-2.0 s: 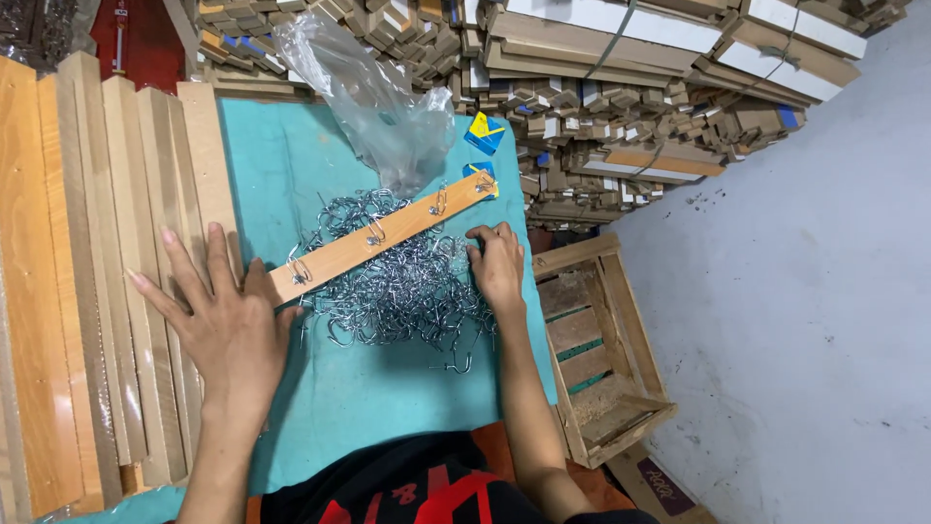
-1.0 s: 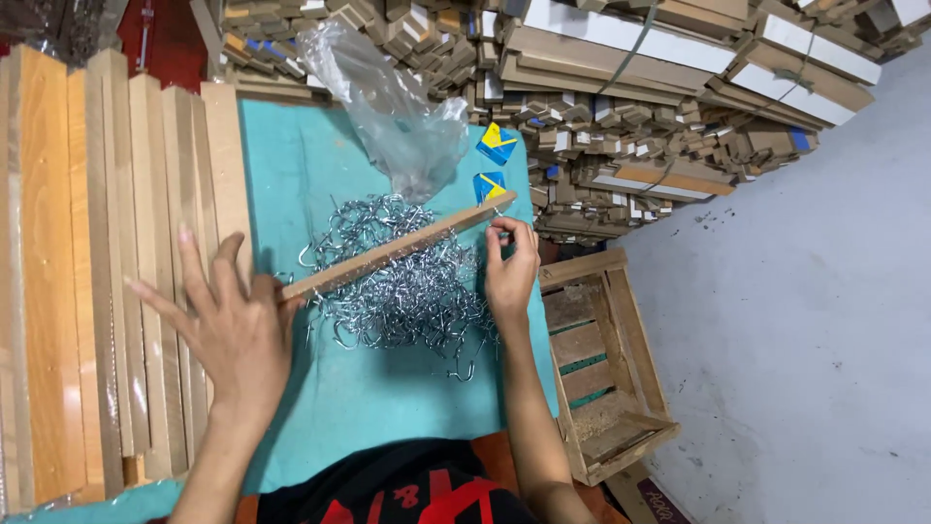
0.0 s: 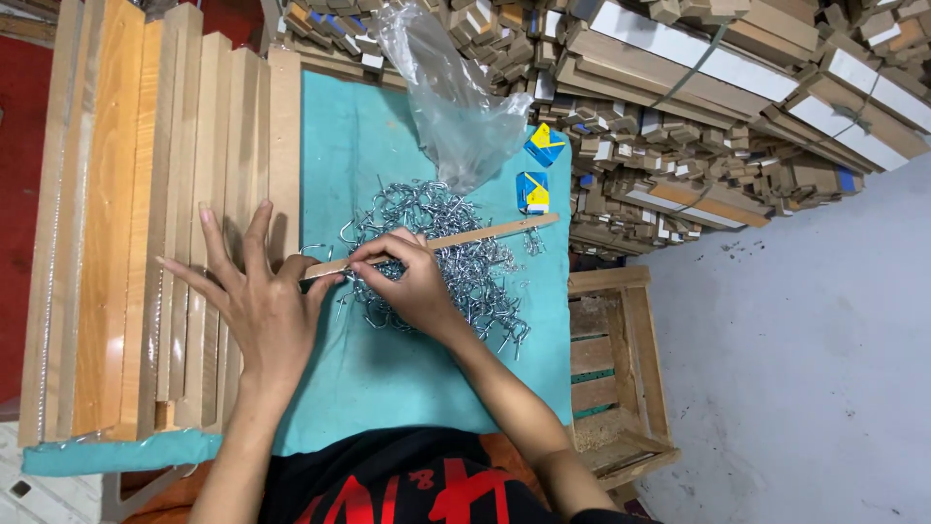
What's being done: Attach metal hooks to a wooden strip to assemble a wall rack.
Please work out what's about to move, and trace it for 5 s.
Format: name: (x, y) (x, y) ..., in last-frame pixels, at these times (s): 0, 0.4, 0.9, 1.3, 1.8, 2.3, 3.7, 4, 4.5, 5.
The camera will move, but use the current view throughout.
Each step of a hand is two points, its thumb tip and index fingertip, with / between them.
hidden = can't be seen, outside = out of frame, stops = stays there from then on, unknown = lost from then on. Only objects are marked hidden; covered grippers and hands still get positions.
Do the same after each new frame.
left hand: (344, 268)/(310, 273) (339, 272)/(310, 273) (340, 272)/(307, 274) (333, 272)/(308, 272) (330, 271)/(300, 274) (324, 274)/(297, 277) (329, 276)/(301, 271) (330, 272)/(300, 269) (328, 269)/(299, 274) (326, 279)/(300, 263)
right hand: (354, 264)/(355, 260) (330, 265)/(332, 267) (337, 263)/(337, 259) (344, 265)/(343, 261) (323, 269)/(324, 266) (319, 271)/(318, 266) (319, 276)/(309, 271) (317, 275)/(311, 272) (311, 274)/(312, 270) (304, 272)/(317, 272)

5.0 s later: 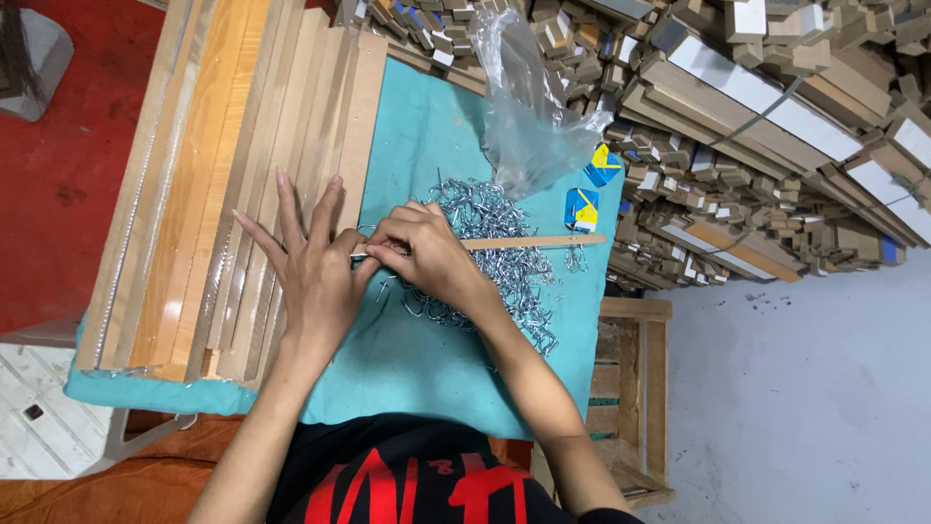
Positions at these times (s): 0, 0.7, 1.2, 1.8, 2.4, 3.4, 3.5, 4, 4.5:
left hand: (384, 260)/(363, 241) (378, 263)/(366, 244) (367, 249)/(360, 248) (380, 265)/(366, 245) (390, 262)/(366, 246) (383, 265)/(366, 246) (385, 264)/(366, 246) stops
right hand: (367, 250)/(378, 252) (381, 255)/(392, 260) (384, 249)/(382, 252) (382, 249)/(397, 238) (379, 243)/(394, 246) (388, 247)/(390, 238) (391, 248)/(385, 230) (385, 248)/(383, 253) (382, 246)/(387, 246)

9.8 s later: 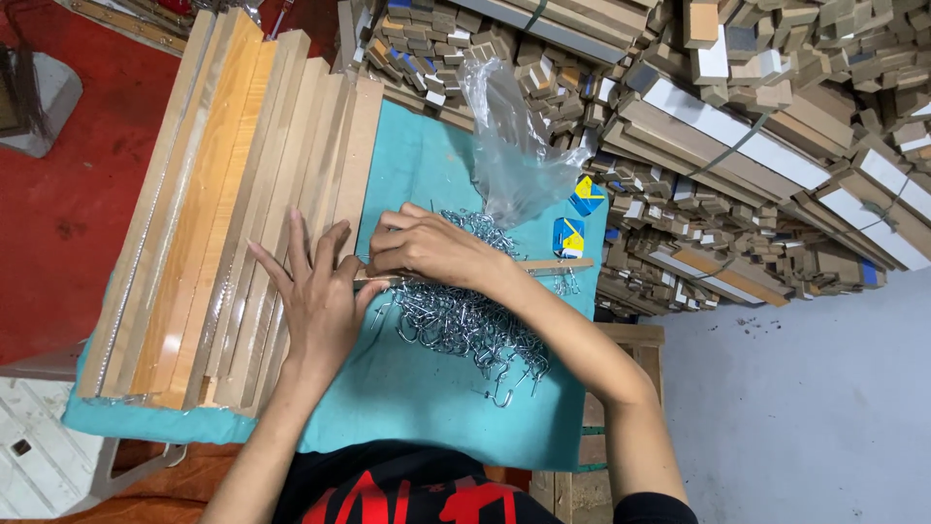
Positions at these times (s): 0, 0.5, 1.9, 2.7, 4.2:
left hand: (384, 287)/(357, 268) (385, 288)/(358, 268) (357, 268)/(354, 271) (360, 277)/(353, 273) (380, 291)/(354, 272)
right hand: (379, 276)/(382, 279) (379, 279)/(384, 279) (362, 267)/(366, 274) (367, 267)/(368, 270) (377, 273)/(376, 267)

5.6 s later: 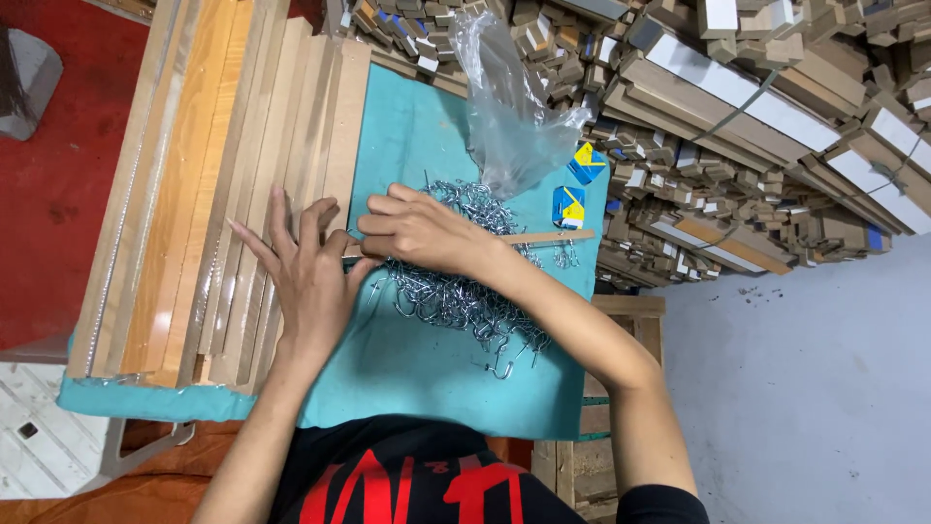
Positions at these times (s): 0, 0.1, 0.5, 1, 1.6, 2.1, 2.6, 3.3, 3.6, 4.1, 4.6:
left hand: (369, 267)/(349, 246) (369, 266)/(350, 247) (356, 252)/(345, 248) (368, 265)/(349, 247) (369, 257)/(349, 250) (378, 262)/(348, 247) (373, 263)/(350, 248) (372, 266)/(352, 249) (381, 258)/(348, 249) (395, 252)/(347, 243) (403, 244)/(362, 237)
right hand: (366, 249)/(375, 248) (367, 244)/(376, 245) (361, 241)/(367, 254) (366, 251)/(383, 233) (361, 243)/(370, 240) (365, 253)/(359, 248) (368, 249)/(380, 246) (383, 237)/(395, 235) (434, 259)/(442, 264) (539, 246)/(537, 251) (549, 276)/(541, 277)

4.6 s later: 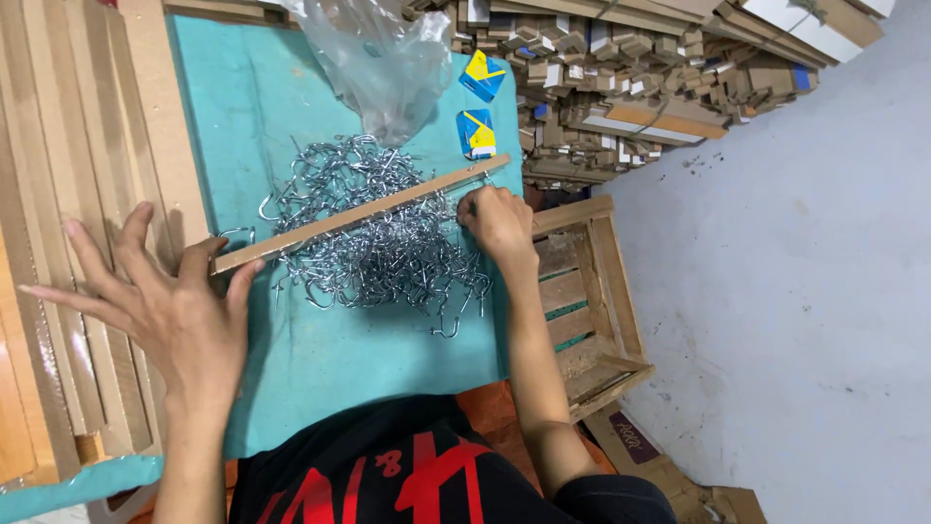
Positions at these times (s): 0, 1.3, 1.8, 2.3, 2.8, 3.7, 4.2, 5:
wooden strip with metal hooks: (361, 213) (341, 230) (340, 233) (336, 235) (351, 227) (352, 229) (358, 228) (362, 224)
left hand: (269, 248)/(219, 253) (237, 269)/(203, 275) (241, 270)/(214, 275) (244, 270)/(214, 278) (244, 282)/(210, 269) (249, 282)/(220, 268) stops
right hand: (474, 220)/(466, 224) (283, 253)/(282, 254) (233, 258)/(240, 254) (220, 264)/(241, 262) (232, 265)/(222, 266) (227, 272)/(232, 274) (233, 266)/(253, 266) (235, 261)/(255, 260)

